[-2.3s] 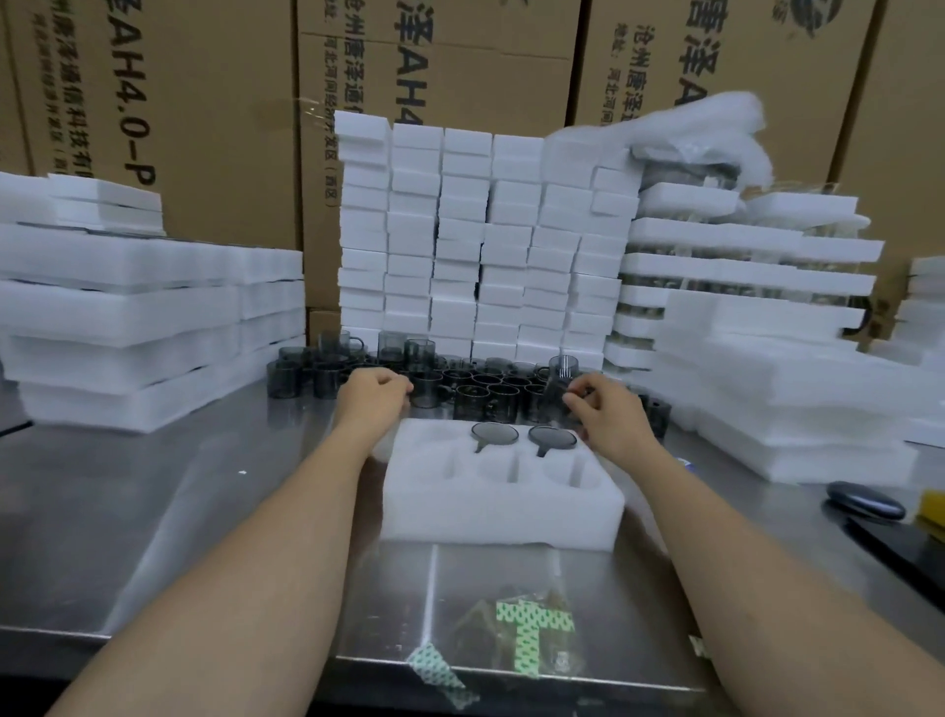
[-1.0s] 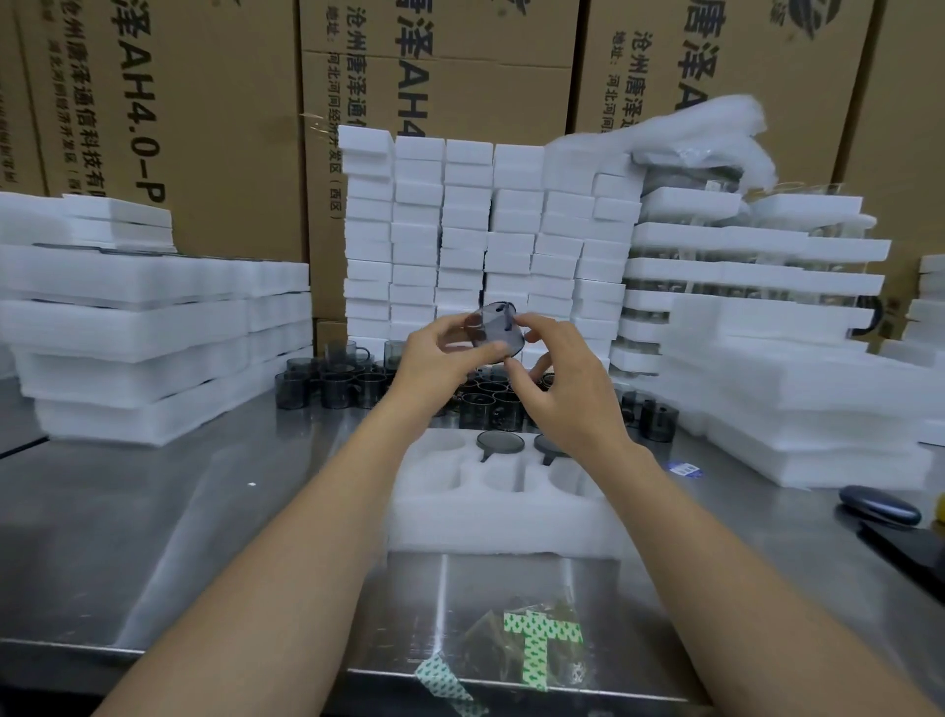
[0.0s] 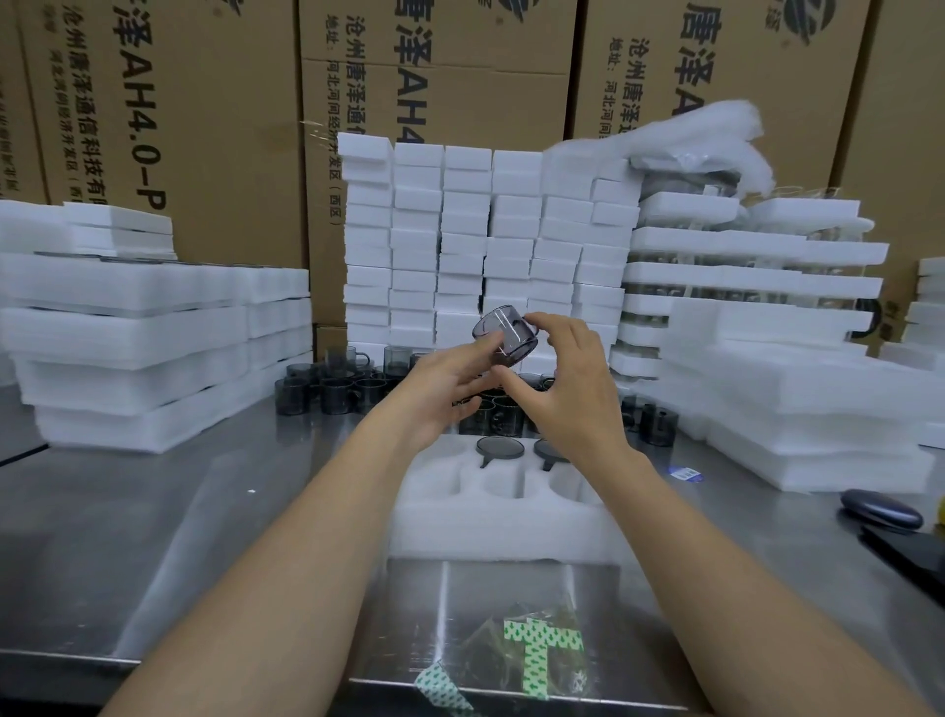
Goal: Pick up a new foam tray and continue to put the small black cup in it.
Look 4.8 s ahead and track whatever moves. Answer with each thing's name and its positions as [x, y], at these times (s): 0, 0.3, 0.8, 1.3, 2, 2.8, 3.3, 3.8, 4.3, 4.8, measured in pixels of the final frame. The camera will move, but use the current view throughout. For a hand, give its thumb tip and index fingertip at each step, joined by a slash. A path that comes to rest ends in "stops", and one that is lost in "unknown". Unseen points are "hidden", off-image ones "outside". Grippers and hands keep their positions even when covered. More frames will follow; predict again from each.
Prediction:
white foam tray with six slots: [505, 501] [505, 501] [505, 501] [505, 501] [505, 501] [505, 501] [505, 501] [505, 501] [528, 505] [531, 506]
small black glass cup: [505, 336] [513, 319] [511, 325] [505, 328] [495, 331] [500, 332] [499, 387] [490, 401] [475, 423] [469, 431]
left hand: [507, 330]/[512, 352] [502, 316]/[515, 333] [484, 310]/[499, 321] [483, 304]/[503, 323] [478, 304]/[498, 326] [485, 306]/[502, 322] [511, 356]/[467, 374] [441, 347]/[464, 403] [435, 343]/[489, 403] [435, 344]/[489, 402]
right hand: [499, 367]/[527, 319] [511, 331]/[539, 320] [536, 312]/[523, 331] [526, 322]/[495, 351] [503, 343]/[491, 346] [526, 326]/[485, 371] [467, 400]/[489, 382] [475, 419]/[492, 382] [492, 446]/[463, 410] [471, 429]/[450, 415]

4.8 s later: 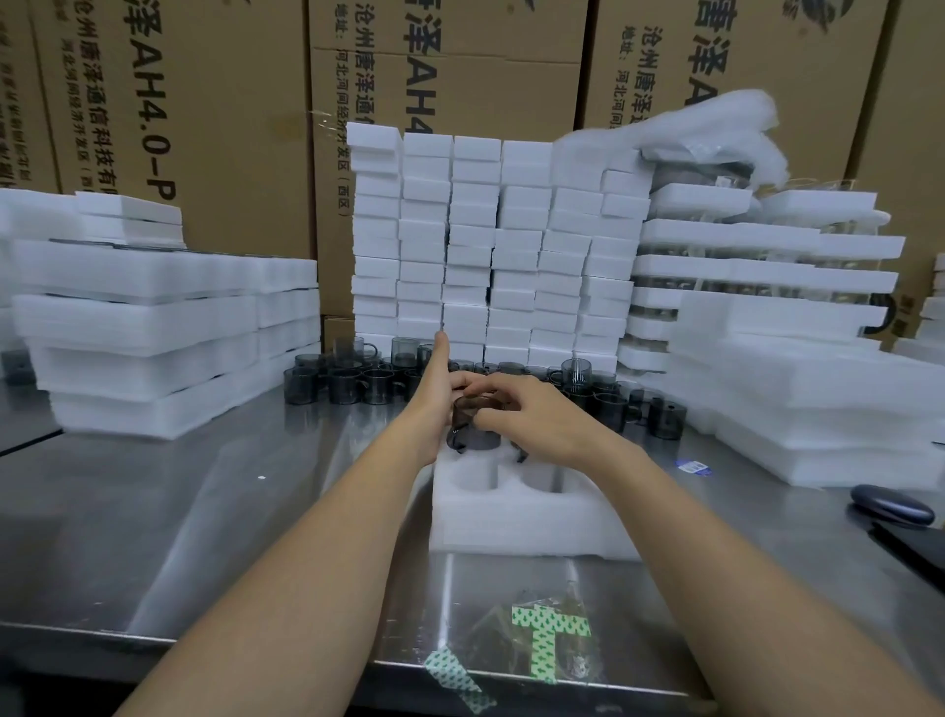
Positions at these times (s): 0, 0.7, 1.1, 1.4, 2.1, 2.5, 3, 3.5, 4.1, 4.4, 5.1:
small black glass cup: [477, 421] [476, 431] [477, 434] [472, 439] [469, 440] [482, 440] stops
small black glass cup: hidden hidden hidden hidden hidden hidden [484, 406] [484, 406] [484, 406] [485, 404] [565, 313]
left hand: [443, 334]/[497, 393] [444, 338]/[494, 394] [448, 338]/[493, 394] [477, 357]/[491, 398] [474, 389]/[485, 408] [460, 403]/[468, 416] [455, 399]/[468, 411] [463, 394]/[473, 403] [474, 425]/[489, 438] [473, 408]/[473, 423] [547, 346]/[551, 310]
right hand: [479, 418]/[458, 404] [463, 419]/[471, 411] [467, 428]/[466, 420] [464, 440]/[467, 433] [462, 432]/[476, 440] [478, 410]/[477, 417] [569, 397]/[559, 402] [571, 425]/[568, 430] [577, 424]/[571, 429] [579, 429]/[569, 437] [543, 349]/[562, 304]

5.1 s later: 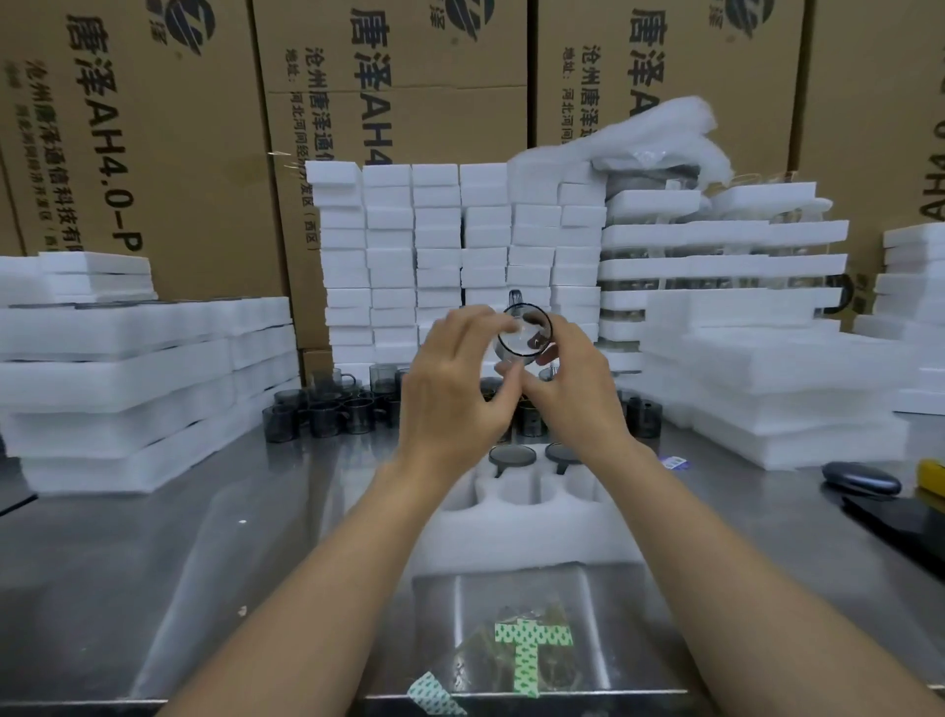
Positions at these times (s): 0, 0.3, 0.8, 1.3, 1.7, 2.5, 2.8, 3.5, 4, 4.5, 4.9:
small black glass cup: [524, 328] [500, 340] [490, 340] [479, 344] [477, 344] [499, 328] [490, 333] [479, 345] [487, 343] [480, 348] [478, 340]
left hand: [509, 362]/[508, 327] [503, 361]/[476, 311] [470, 323]/[458, 323] [453, 335]/[485, 368] [452, 332]/[500, 371] [443, 330]/[463, 345] [460, 325]/[486, 339] [464, 324]/[484, 345] [465, 324]/[484, 341] [463, 321]/[483, 336] [453, 320]/[475, 340]
right hand: [507, 364]/[521, 319] [498, 372]/[499, 308] [469, 375]/[496, 313] [468, 375]/[492, 318] [481, 374]/[493, 313] [514, 327]/[497, 348] [512, 330]/[466, 377] [487, 346]/[471, 375] [502, 335]/[475, 373] [495, 340]/[480, 373] [490, 339]/[471, 375]

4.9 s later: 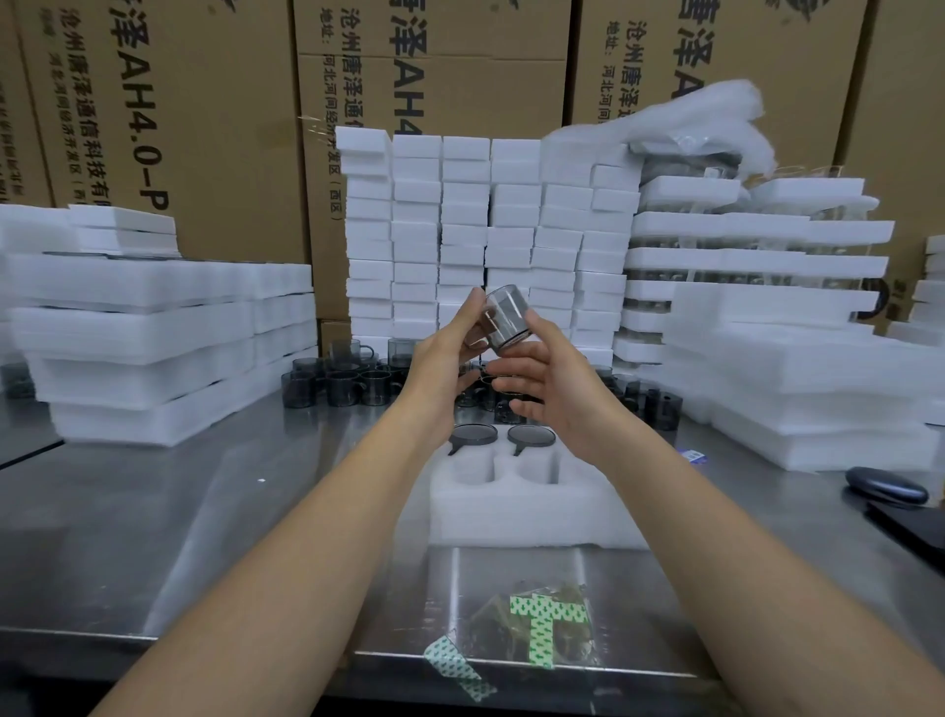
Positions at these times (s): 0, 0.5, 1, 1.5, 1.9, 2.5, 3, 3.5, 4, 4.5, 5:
white foam tray with six slots: [539, 488] [539, 488] [539, 488] [539, 488] [539, 488] [539, 488] [541, 487] [481, 463] [489, 474] [455, 470] [455, 470]
small black glass cup: [474, 435] [474, 435] [474, 435] [474, 435] [474, 435] [474, 435] [461, 439] [447, 443] [448, 456] [419, 452] [419, 452]
small black glass cup: [506, 316] [505, 357] [516, 379] [508, 400] [547, 398] [515, 365] [564, 354] [562, 360] [539, 399] [532, 411] [524, 417]
left hand: [484, 294]/[503, 317] [511, 320]/[497, 331] [532, 371]/[518, 347] [473, 356]/[485, 368] [521, 413]/[512, 397] [493, 341]/[508, 362] [523, 419]/[504, 429] [446, 416]/[429, 423] [451, 430]/[440, 422] stops
right hand: [520, 316]/[496, 352] [512, 320]/[505, 335] [506, 347]/[519, 360] [489, 377]/[501, 388] [524, 366]/[570, 385] [516, 345]/[519, 359] [561, 340]/[581, 363] [554, 345]/[578, 372] [530, 394]/[556, 402] [526, 413]/[556, 417] [488, 417]/[507, 396]

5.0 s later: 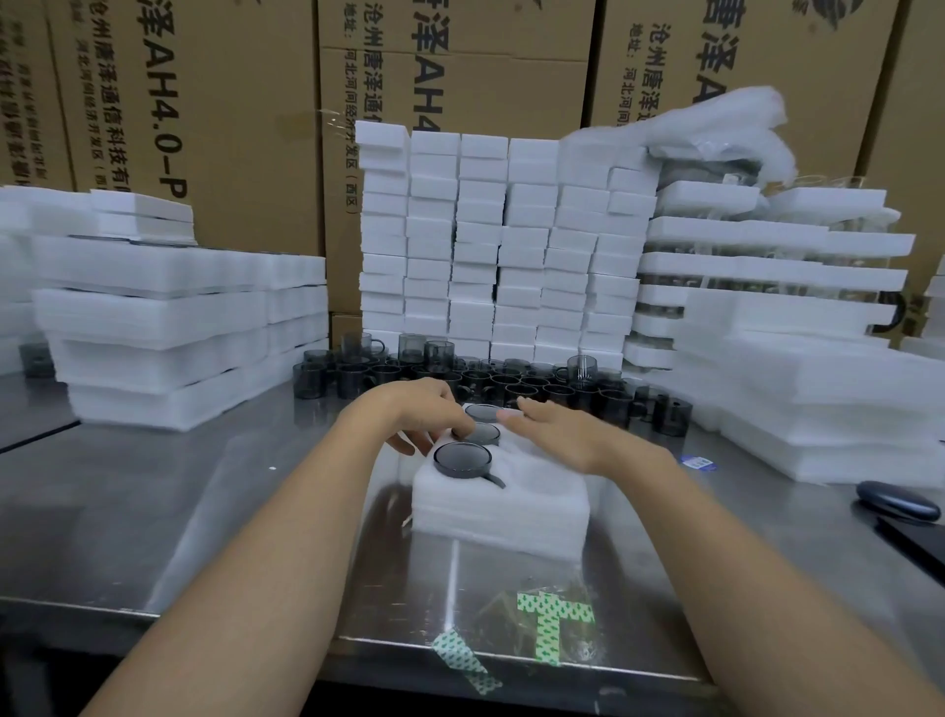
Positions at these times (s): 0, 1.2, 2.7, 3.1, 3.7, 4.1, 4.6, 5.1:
small black glass cup: [534, 417] [498, 412] stops
small black glass cup: hidden [558, 402] [502, 365] [496, 328] [520, 337] [543, 335] [517, 345] [511, 362]
left hand: [464, 433]/[454, 421] [418, 422]/[431, 405] [512, 396]/[509, 339] [512, 363]/[484, 311] [511, 316]/[530, 379] [501, 312]/[518, 349] [511, 325]/[518, 353] [507, 331]/[512, 359]
right hand: [498, 415]/[517, 395] [548, 439]/[554, 410] [511, 391]/[511, 380] [516, 379]/[526, 316] [511, 365]/[536, 308] [522, 361]/[551, 345] [535, 352]/[513, 359] [533, 350]/[517, 365]

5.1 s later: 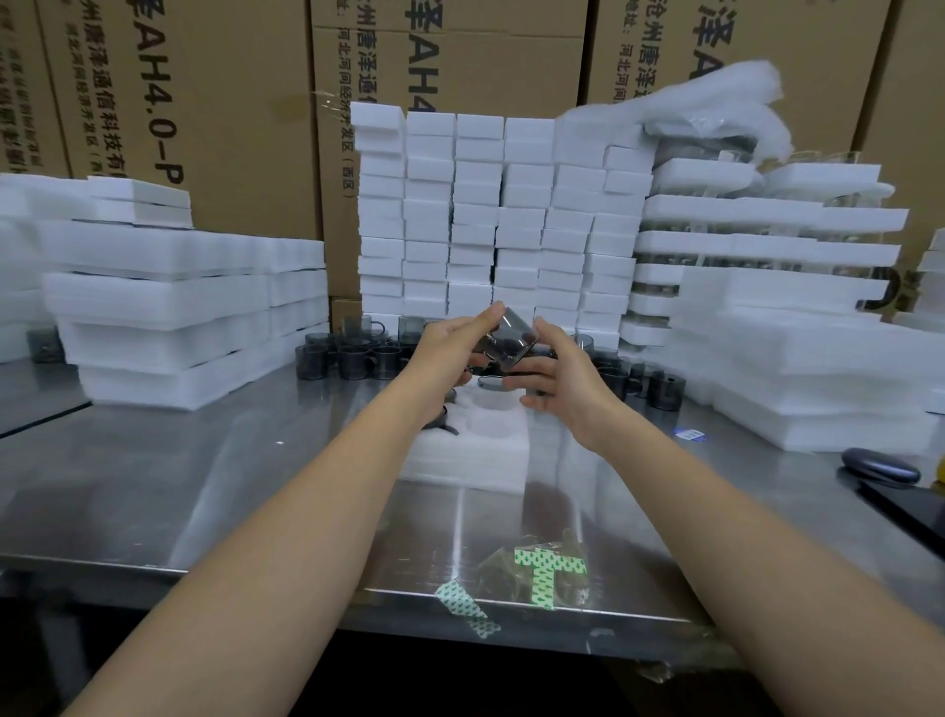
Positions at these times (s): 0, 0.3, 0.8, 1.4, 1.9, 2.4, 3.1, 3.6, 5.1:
small black glass cup: [508, 339] [508, 330] [496, 345] [500, 368] [496, 386] [491, 393] [493, 403] stops
small black glass cup: hidden hidden hidden hidden hidden hidden hidden [553, 381] [534, 352]
left hand: [504, 307]/[509, 334] [510, 302]/[511, 327] [511, 318]/[480, 327] [501, 342]/[495, 326] [446, 377]/[443, 386] [465, 358]/[435, 389] [476, 390]/[453, 390] [451, 385]/[429, 397] [490, 368]/[487, 312]
right hand: [529, 326]/[514, 342] [528, 325]/[509, 359] [488, 383]/[505, 316] [502, 373]/[513, 375] [485, 389]/[508, 387] [491, 391]/[510, 400] [483, 394]/[496, 396] [560, 424]/[565, 429] [545, 372]/[548, 366]

